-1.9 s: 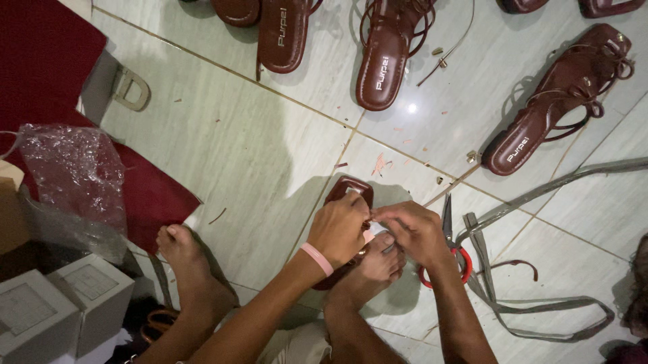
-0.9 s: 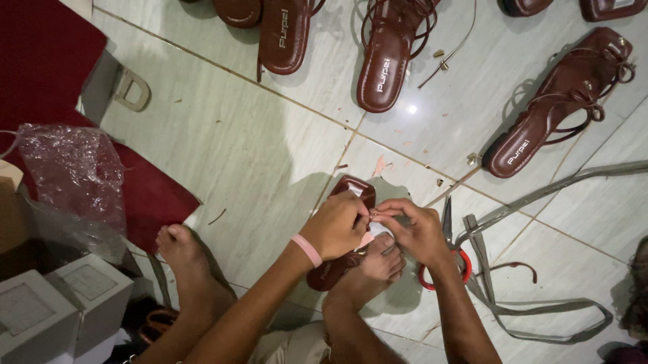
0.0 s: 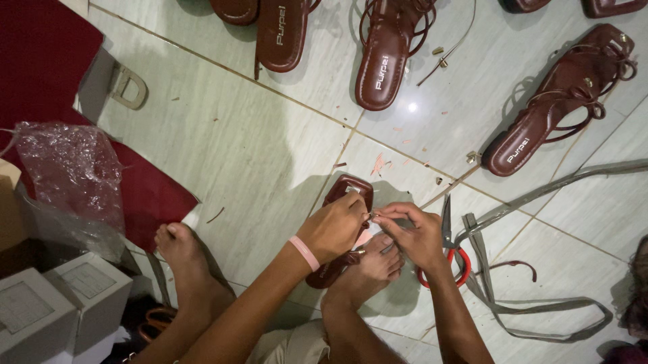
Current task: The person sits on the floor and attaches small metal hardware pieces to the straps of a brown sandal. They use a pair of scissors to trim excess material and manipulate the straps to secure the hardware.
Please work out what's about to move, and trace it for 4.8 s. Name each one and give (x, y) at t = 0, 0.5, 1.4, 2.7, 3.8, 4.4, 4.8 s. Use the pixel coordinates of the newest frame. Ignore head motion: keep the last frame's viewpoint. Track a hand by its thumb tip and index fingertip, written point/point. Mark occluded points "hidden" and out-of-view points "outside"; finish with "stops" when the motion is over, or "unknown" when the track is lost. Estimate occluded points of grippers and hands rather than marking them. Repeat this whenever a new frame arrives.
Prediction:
right hand: (380, 218)/(384, 208) (378, 220)/(381, 210) (381, 217)/(379, 203) (384, 230)/(375, 217) (386, 233)/(373, 215) (378, 226)/(375, 217) (376, 224)/(377, 213)

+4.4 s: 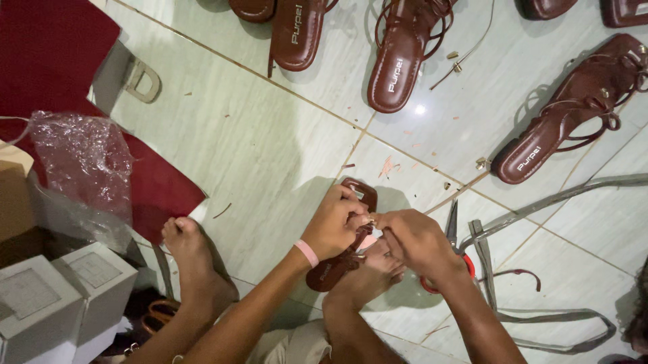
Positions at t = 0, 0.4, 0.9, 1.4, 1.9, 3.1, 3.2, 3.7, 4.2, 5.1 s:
brown strappy sandal: (342, 237) (341, 237) (340, 236) (337, 238) (336, 239) (339, 242) (339, 242) (342, 213) (323, 211) (299, 210)
left hand: (364, 221)/(364, 217) (363, 220)/(362, 219) (362, 226)/(353, 227) (353, 229)/(350, 231) (353, 221)/(352, 221) (357, 227)/(357, 226) (359, 227)/(360, 225) (353, 194)/(358, 192) (335, 189)/(336, 187) (314, 178)/(316, 179)
right hand: (384, 227)/(382, 219) (381, 226)/(383, 214) (378, 228)/(377, 213) (373, 230)/(374, 214) (374, 229)/(378, 214) (372, 233)/(370, 223) (372, 234)/(369, 223) (381, 212)/(382, 202) (402, 220)/(401, 208) (335, 195)/(338, 186)

